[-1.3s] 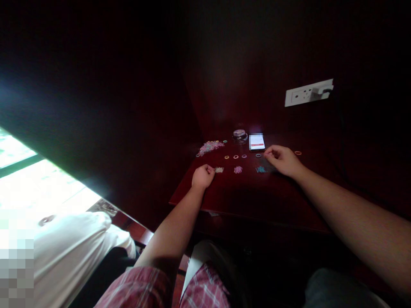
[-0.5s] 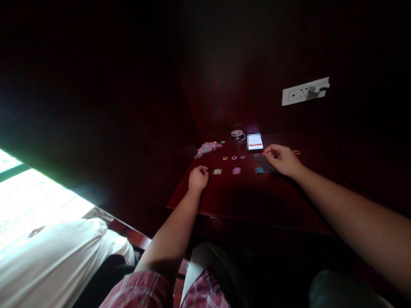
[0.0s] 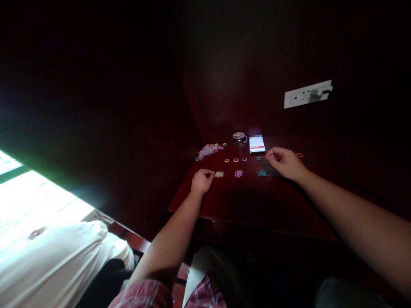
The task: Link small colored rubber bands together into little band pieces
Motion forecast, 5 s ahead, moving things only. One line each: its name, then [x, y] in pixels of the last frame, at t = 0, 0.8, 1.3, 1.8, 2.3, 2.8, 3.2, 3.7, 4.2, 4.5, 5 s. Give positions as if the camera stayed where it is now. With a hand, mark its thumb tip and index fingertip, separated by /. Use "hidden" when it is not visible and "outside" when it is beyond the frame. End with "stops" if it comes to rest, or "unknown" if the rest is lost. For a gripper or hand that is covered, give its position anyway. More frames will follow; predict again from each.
pink rubber band: hidden hidden [202, 160] [202, 157] [249, 149] [259, 160] stops
left hand: [213, 175]/[214, 174] [206, 162]/[203, 161] [205, 162]/[205, 161] [205, 162]/[205, 161] [251, 151]/[249, 147] [259, 162]/[257, 154] [256, 162]/[256, 154] stops

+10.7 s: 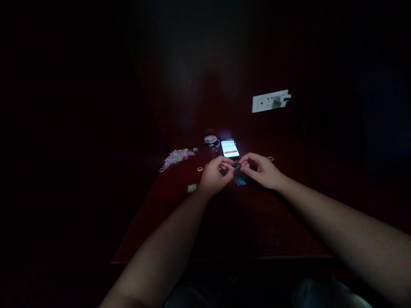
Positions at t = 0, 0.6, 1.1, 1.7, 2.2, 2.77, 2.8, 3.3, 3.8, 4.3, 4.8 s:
left hand: [233, 170]/[233, 164] [233, 170]/[234, 164] [234, 171]/[234, 165] [238, 176]/[236, 166] [234, 171]/[235, 167] [233, 169]/[233, 169] [233, 169]/[233, 169] [233, 170]/[234, 171] [235, 172]/[235, 172] [238, 176]/[237, 168] [235, 173]/[236, 169]

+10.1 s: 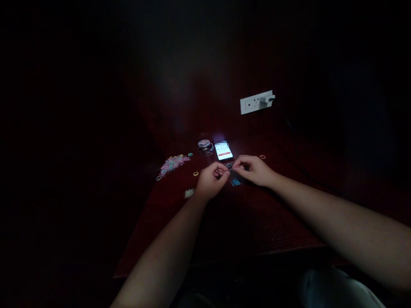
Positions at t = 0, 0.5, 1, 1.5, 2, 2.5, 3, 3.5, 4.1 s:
pink rubber band: [230, 169] [230, 171] [226, 173] [208, 184] [210, 187] hidden hidden hidden hidden
left hand: [228, 173]/[227, 171] [228, 172]/[228, 171] [224, 174]/[223, 176] [206, 187]/[204, 191] [209, 189]/[206, 192] [202, 189]/[202, 188] [205, 188]/[205, 187] [175, 183]/[173, 180] [178, 176]/[169, 176]

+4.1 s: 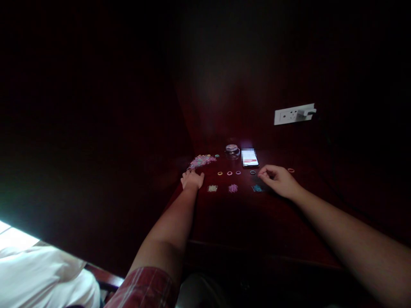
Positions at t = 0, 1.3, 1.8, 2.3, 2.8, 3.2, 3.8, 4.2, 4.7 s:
pink rubber band: hidden [200, 170] [253, 170] [255, 173] [260, 167] [264, 164] [264, 165] [264, 164] [257, 173]
blue rubber band: hidden hidden hidden hidden hidden hidden hidden [256, 187] [255, 175]
left hand: [204, 173]/[196, 171] [207, 169]/[206, 169] [253, 172]/[252, 170] [253, 174]/[253, 172] [247, 187]/[261, 182] [253, 187]/[261, 189] [250, 187]/[261, 189] [248, 185]/[262, 188] [251, 177]/[254, 172]
right hand: [259, 176]/[260, 178] [258, 175]/[259, 178] [257, 175]/[256, 173] [257, 175]/[258, 177] [264, 170]/[263, 172] [267, 166]/[267, 168] [266, 167]/[267, 169] [267, 167]/[267, 169] [259, 176]/[259, 178]

